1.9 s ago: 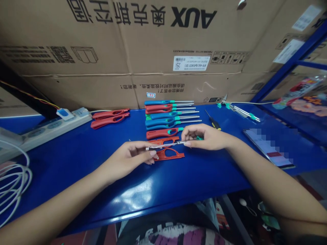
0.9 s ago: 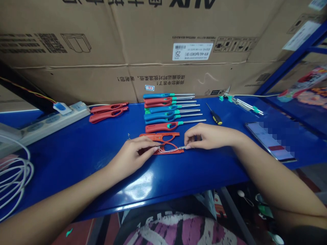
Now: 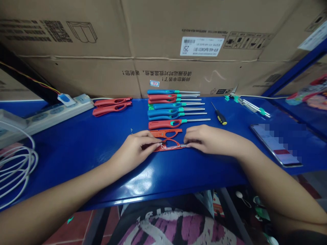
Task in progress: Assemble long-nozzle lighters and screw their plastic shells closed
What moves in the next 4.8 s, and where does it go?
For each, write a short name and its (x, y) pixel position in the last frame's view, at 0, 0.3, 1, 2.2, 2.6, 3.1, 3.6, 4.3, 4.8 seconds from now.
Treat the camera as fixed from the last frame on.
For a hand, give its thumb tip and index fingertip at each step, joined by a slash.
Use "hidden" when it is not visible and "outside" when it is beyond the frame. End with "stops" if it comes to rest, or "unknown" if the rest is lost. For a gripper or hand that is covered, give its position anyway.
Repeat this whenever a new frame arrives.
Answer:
metal lighter nozzle with wires and green collar: (185, 146) (181, 146) (181, 146) (177, 148) (176, 150) (175, 149) (176, 147) (177, 146) (179, 145)
left hand: (160, 144)/(164, 143) (160, 144)/(163, 144) (158, 151)/(163, 146) (162, 155)/(167, 147) (163, 157)/(164, 150) (160, 156)/(164, 151) (159, 158)/(172, 150) (158, 158)/(170, 151) (158, 159)/(169, 153)
right hand: (189, 145)/(189, 148) (180, 148)/(186, 147) (183, 149)/(177, 151) (175, 147)/(174, 147) (175, 145)/(176, 145) (181, 152)/(178, 150) (179, 152)/(181, 150) (180, 148)/(179, 150) (180, 148)/(179, 150)

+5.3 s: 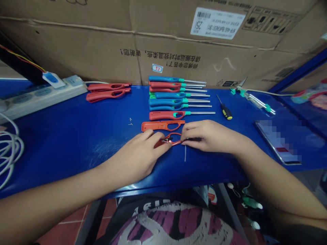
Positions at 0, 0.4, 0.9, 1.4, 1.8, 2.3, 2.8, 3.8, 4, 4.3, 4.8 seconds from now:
metal lighter nozzle with wires and green collar: (187, 140) (208, 140) (208, 140) (208, 140) (208, 140) (208, 140) (208, 140) hidden hidden hidden hidden
green plastic trigger: hidden hidden (233, 91) (232, 93) (229, 92) (211, 94) (196, 126) (168, 140) (168, 140) (168, 141) (171, 143)
left hand: (157, 152)/(171, 145) (154, 147)/(171, 142) (151, 147)/(171, 145) (151, 147)/(171, 145) (151, 147)/(172, 145) (151, 147)/(167, 145) (153, 149)/(165, 139) (156, 148)/(165, 142) (156, 149)/(164, 142) (156, 148)/(165, 141) (158, 149)/(172, 140)
right hand: (184, 143)/(180, 146) (215, 98)/(211, 97) (238, 93)/(247, 88) (230, 96)/(236, 93) (228, 91)/(231, 90) (212, 93)/(209, 92) (200, 129)/(200, 122) (176, 141)/(177, 144) (176, 141)/(177, 145) (177, 143)/(177, 146) (174, 147)/(176, 144)

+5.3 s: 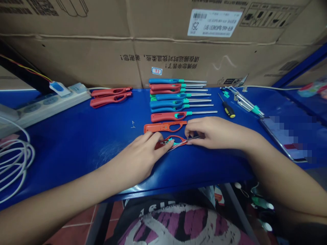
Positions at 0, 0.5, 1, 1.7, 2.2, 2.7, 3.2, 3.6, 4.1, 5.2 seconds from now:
left hand: (154, 154)/(173, 144) (155, 154)/(173, 143) (153, 154)/(173, 144) (156, 150)/(168, 146) (157, 150)/(169, 146) (158, 150)/(169, 146) (157, 149)/(167, 147) (159, 149)/(168, 147) (157, 150)/(168, 147) (156, 151)/(173, 145)
right hand: (189, 143)/(189, 140) (192, 139)/(189, 144) (187, 142)/(190, 143) (188, 144)/(182, 146) (182, 148)/(184, 144) (183, 145)/(183, 146) (182, 145)/(182, 145) (182, 145)/(182, 146) (183, 142)/(182, 143) (174, 143)/(176, 140)

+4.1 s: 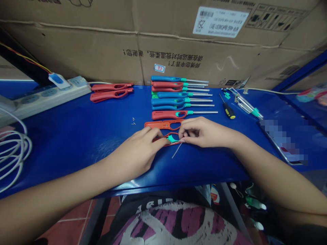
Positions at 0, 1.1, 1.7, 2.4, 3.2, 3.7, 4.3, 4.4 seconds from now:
metal lighter nozzle with wires and green collar: (188, 137) hidden hidden (204, 137) (204, 137) hidden hidden hidden
clear lighter fuel tank: hidden hidden hidden (240, 98) (187, 125) (167, 129) (160, 133) (160, 135)
left hand: (157, 147)/(168, 145) (156, 148)/(173, 143) (159, 149)/(170, 142) (162, 145)/(167, 142) (170, 143)/(173, 125) (168, 137)/(170, 134) (166, 138)/(164, 136) (166, 138)/(164, 136)
right hand: (183, 141)/(182, 142) (174, 141)/(177, 138) (177, 139)/(174, 141) (238, 102)/(238, 101) (190, 115)/(191, 110) (180, 136)/(175, 128) (180, 144)/(179, 145) (179, 143)/(180, 142)

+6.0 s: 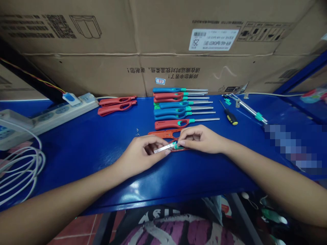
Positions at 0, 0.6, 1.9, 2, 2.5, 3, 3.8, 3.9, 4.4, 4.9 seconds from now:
clear lighter fuel tank: (165, 148) (164, 149) (163, 149) (163, 149) (164, 150) (165, 147) (162, 150) (162, 151) (164, 155) (164, 152)
left hand: (171, 152)/(169, 148) (171, 152)/(170, 148) (169, 152)/(170, 149) (169, 152)/(171, 149) (170, 152)/(173, 147) (170, 150)/(171, 147) (169, 152)/(172, 148) (168, 155)/(170, 150) (166, 159)/(166, 152) (164, 154)/(167, 151)

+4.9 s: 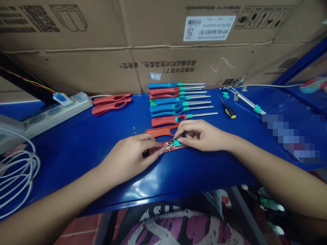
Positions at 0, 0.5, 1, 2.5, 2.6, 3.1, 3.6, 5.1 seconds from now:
right hand: (180, 141)/(175, 141) (182, 151)/(169, 149) (181, 152)/(169, 148) (183, 146)/(179, 144) (183, 147)/(180, 145) (182, 146)/(182, 145) (183, 147)/(182, 146) (183, 149)/(172, 148)

